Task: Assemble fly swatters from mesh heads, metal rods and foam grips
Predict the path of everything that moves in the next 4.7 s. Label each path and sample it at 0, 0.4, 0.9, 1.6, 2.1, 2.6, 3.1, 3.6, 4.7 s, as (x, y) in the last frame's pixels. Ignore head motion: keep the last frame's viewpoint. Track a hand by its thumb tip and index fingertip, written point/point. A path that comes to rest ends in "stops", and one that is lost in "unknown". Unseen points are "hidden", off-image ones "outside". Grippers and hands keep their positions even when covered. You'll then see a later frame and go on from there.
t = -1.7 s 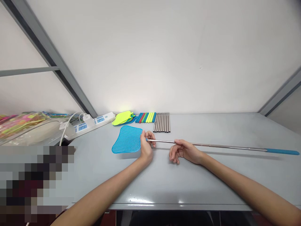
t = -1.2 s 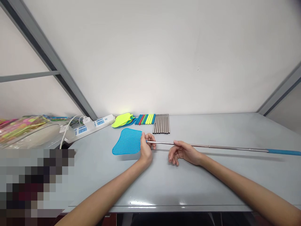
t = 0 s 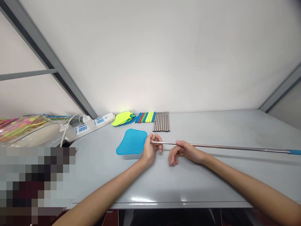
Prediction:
blue fly swatter with telescopic metal rod: (207, 146) (205, 145) (201, 144) (201, 144) (206, 147) (202, 144) (204, 144) (205, 143) (201, 136)
left hand: (153, 133)/(160, 143) (157, 134)/(164, 145) (161, 136)/(164, 150) (165, 136)/(166, 149) (154, 128)/(160, 141) (159, 131)/(164, 143) (159, 131)/(165, 144) (157, 130)/(167, 145) (155, 129)/(162, 131)
right hand: (176, 141)/(173, 163) (174, 141)/(170, 159) (174, 141)/(171, 158) (173, 140)/(168, 156) (173, 137)/(168, 152) (174, 136)/(169, 150) (174, 136)/(168, 149) (174, 135)/(168, 149) (178, 130)/(180, 140)

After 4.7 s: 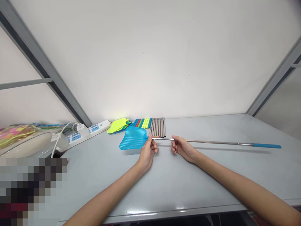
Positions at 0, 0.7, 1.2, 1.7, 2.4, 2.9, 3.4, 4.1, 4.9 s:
blue fly swatter with telescopic metal rod: (195, 141) (186, 142) (190, 150) (190, 151) (186, 142) (188, 140) (188, 140) (188, 138) (191, 140)
left hand: (151, 136)/(158, 137) (159, 141)/(162, 156) (162, 148)/(158, 164) (165, 150)/(162, 172) (157, 139)/(161, 152) (141, 137)/(149, 145) (143, 137)/(149, 142) (147, 136)/(152, 142) (147, 134)/(152, 140)
right hand: (174, 136)/(176, 146) (175, 138)/(177, 153) (174, 147)/(180, 166) (173, 147)/(177, 172) (171, 139)/(170, 153) (172, 138)/(170, 150) (172, 137)/(170, 150) (174, 136)/(170, 147) (174, 136)/(170, 147)

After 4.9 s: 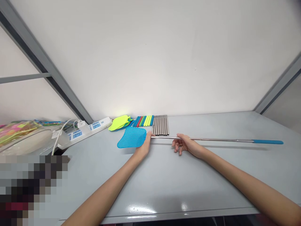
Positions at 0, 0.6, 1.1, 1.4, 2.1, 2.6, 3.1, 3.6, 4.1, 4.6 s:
left hand: (150, 132)/(154, 137) (150, 131)/(154, 137) (151, 133)/(152, 136) (150, 133)/(152, 134) (150, 133)/(153, 136) (150, 132)/(153, 137) (154, 136)/(151, 131) stops
right hand: (178, 134)/(173, 146) (178, 134)/(173, 146) (178, 133)/(174, 145) (178, 133)/(173, 145) (178, 133)/(173, 145) (178, 133)/(174, 146) (182, 130)/(183, 139) stops

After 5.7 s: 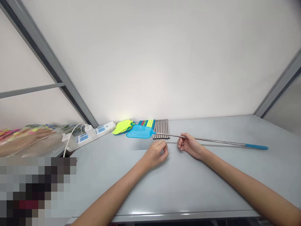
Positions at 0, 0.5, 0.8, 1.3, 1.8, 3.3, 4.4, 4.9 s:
blue fly swatter with telescopic metal rod: (197, 139) (199, 139) (201, 139) (199, 137) (196, 134) (192, 144) (191, 141) (191, 138)
left hand: (165, 150)/(165, 152) (166, 146)/(169, 140) (164, 143)/(166, 141) (165, 146)/(164, 151) (166, 145)/(164, 150) (168, 150)/(166, 156) (168, 147)/(167, 152) (169, 147)/(165, 152)
right hand: (182, 134)/(182, 142) (180, 135)/(181, 143) (179, 136)/(180, 144) (178, 137)/(178, 145) (181, 133)/(179, 137) (205, 134)/(207, 140) (198, 134)/(202, 135) (202, 129)/(207, 131)

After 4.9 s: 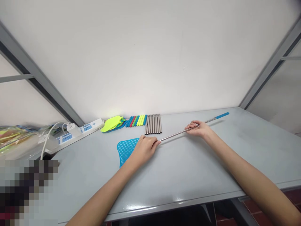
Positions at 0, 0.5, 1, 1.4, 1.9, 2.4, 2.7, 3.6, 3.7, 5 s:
blue fly swatter with telescopic metal rod: (182, 132) (184, 130) (186, 134) (185, 137) (187, 136) (188, 137) (188, 138) (186, 136) (190, 133) (195, 132)
left hand: (160, 142)/(156, 148) (156, 141)/(154, 146) (159, 144)/(156, 151) (157, 144)/(154, 152) (157, 144)/(154, 154) (157, 146)/(154, 155) (158, 146)/(155, 155) (159, 142)/(159, 144) (153, 137)/(153, 134) (153, 140)/(146, 135)
right hand: (192, 123)/(197, 124) (196, 121)/(201, 123) (187, 128)/(192, 130) (186, 131)/(191, 134) (187, 129)/(191, 135) (187, 129)/(191, 136) (187, 130)/(190, 137) (185, 129)/(190, 134) (187, 128)/(193, 132) (191, 127)/(196, 132)

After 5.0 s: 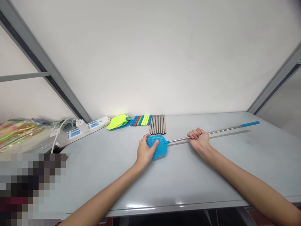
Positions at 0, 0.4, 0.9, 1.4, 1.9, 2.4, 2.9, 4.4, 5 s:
blue fly swatter with telescopic metal rod: (200, 135) (199, 138) (202, 132) (198, 130) (189, 129) (189, 133) (191, 135) stops
left hand: (157, 140)/(150, 135) (160, 142)/(154, 137) (159, 140)/(154, 135) (154, 134)/(151, 127) (145, 129)/(142, 121) (150, 133)/(145, 126) (151, 137)/(146, 133) (153, 139)/(149, 136) (154, 139)/(149, 135)
right hand: (197, 129)/(201, 135) (194, 132)/(199, 137) (195, 127)/(199, 132) (199, 125)/(202, 127) (206, 124)/(209, 125) (203, 128)/(207, 131) (205, 127)/(208, 133) (204, 126)/(206, 133) (203, 127)/(205, 134)

